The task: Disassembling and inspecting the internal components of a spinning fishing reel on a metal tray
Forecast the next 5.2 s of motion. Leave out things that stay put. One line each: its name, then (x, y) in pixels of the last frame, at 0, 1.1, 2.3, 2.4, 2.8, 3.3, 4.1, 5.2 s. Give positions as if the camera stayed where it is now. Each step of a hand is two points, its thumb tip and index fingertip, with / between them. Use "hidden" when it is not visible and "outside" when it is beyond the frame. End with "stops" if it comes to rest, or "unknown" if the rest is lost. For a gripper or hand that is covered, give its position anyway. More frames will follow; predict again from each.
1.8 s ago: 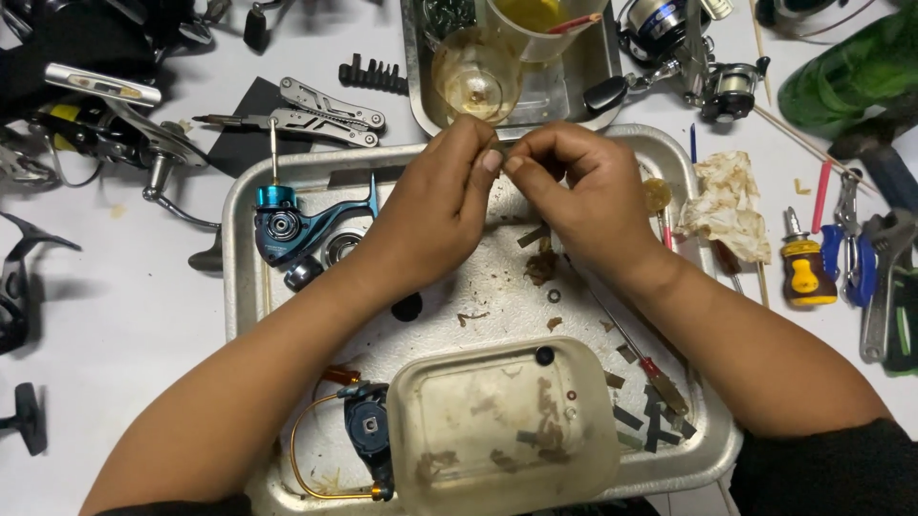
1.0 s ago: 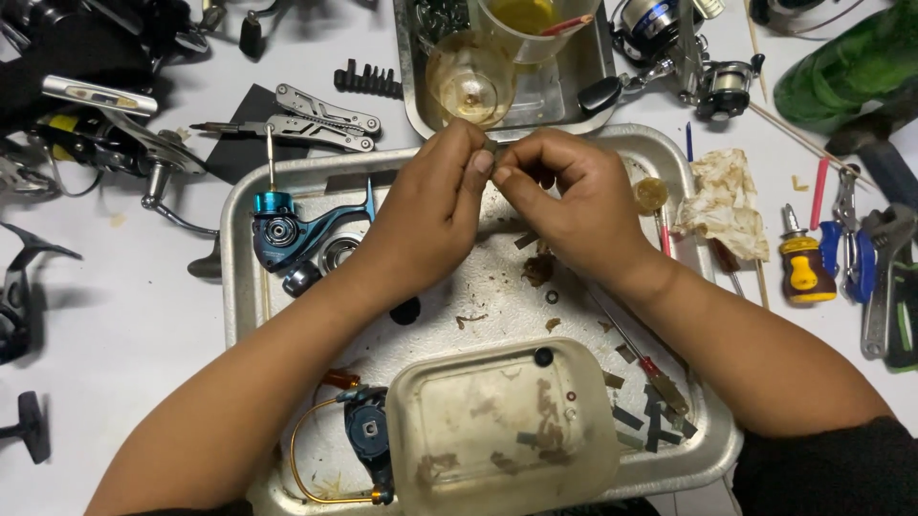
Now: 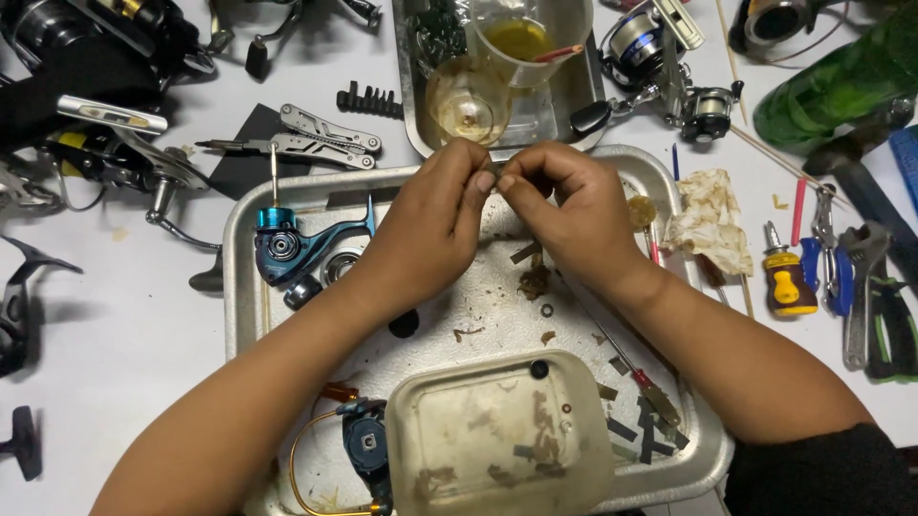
right hand: (504, 180)/(503, 186) (501, 182)/(502, 187) (505, 180)/(508, 186) (501, 183)/(505, 193) (502, 186)/(504, 193) (502, 185)/(505, 191) (503, 170)/(504, 163) (496, 177)/(499, 175)

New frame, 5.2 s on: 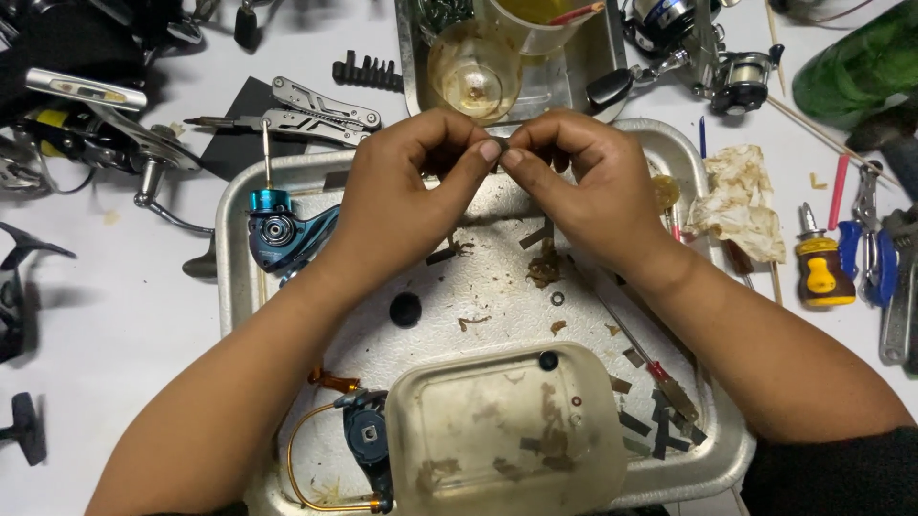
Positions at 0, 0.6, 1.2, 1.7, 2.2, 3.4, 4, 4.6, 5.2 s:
left hand: (493, 147)/(487, 160) (495, 150)/(490, 159) (492, 150)/(481, 165) (503, 163)/(503, 165) (496, 148)/(486, 165) (496, 155)/(489, 174) stops
right hand: (504, 156)/(507, 153) (505, 158)/(506, 158) (507, 157)/(504, 152) (511, 163)/(514, 165) (504, 163)/(506, 157) (504, 173)/(502, 179) (508, 162)/(506, 172) (502, 172)/(498, 179) (504, 170)/(505, 182)

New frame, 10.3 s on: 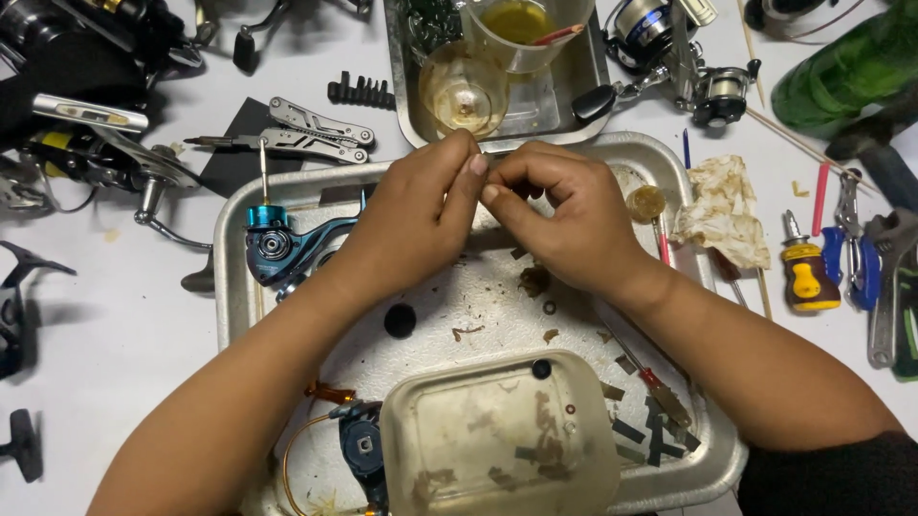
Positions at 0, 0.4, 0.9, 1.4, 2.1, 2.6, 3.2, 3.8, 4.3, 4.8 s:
small dark sandpaper strip: hidden (468, 129) (476, 137) (483, 144) (483, 152) (483, 156) (486, 149) (478, 146) stops
small silver metal reel part: hidden (490, 153) (496, 144) (496, 146) (495, 159) (495, 162) (489, 174) (485, 170) stops
left hand: (479, 160)/(476, 187) (457, 136)/(466, 150) (480, 156)/(480, 152) (482, 157)/(483, 149) (476, 166)/(479, 167) (472, 170)/(482, 169) (479, 163)/(482, 170) stops
right hand: (485, 189)/(485, 198) (499, 155)/(493, 159) (508, 142)/(499, 143) (497, 152)/(495, 148) (501, 149)/(497, 150) (503, 148)/(494, 157) (496, 168)/(495, 175) (491, 169)/(493, 169) (496, 154)/(498, 152) (488, 174)/(486, 176)

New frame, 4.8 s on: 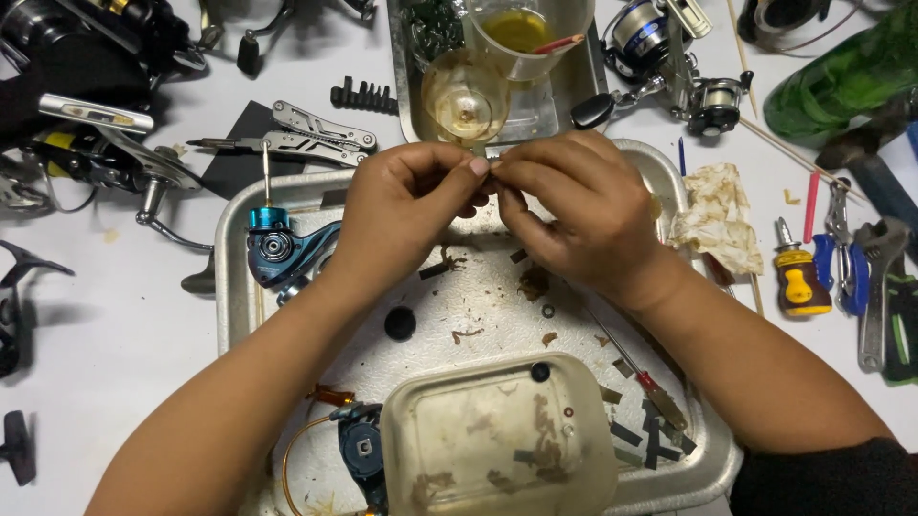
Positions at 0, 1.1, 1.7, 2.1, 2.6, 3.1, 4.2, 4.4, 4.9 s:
small dark sandpaper strip: (480, 151) (489, 161) (488, 163) (489, 163) (488, 164) (493, 177) (490, 170) stops
left hand: (484, 163)/(487, 171) (481, 172)/(485, 182) (485, 172)/(483, 181) (481, 168)/(482, 183) (483, 170)/(479, 186) (487, 186)/(485, 180) (478, 176)/(480, 176) (477, 184)/(481, 181) (486, 174)/(489, 184)
right hand: (494, 179)/(492, 180) (506, 164)/(503, 165) (499, 174)/(499, 176) (493, 186)/(496, 189) (495, 194)/(492, 194) (502, 179)/(503, 182) (498, 179)/(501, 182) (499, 182)/(499, 185) (500, 186)/(502, 187)

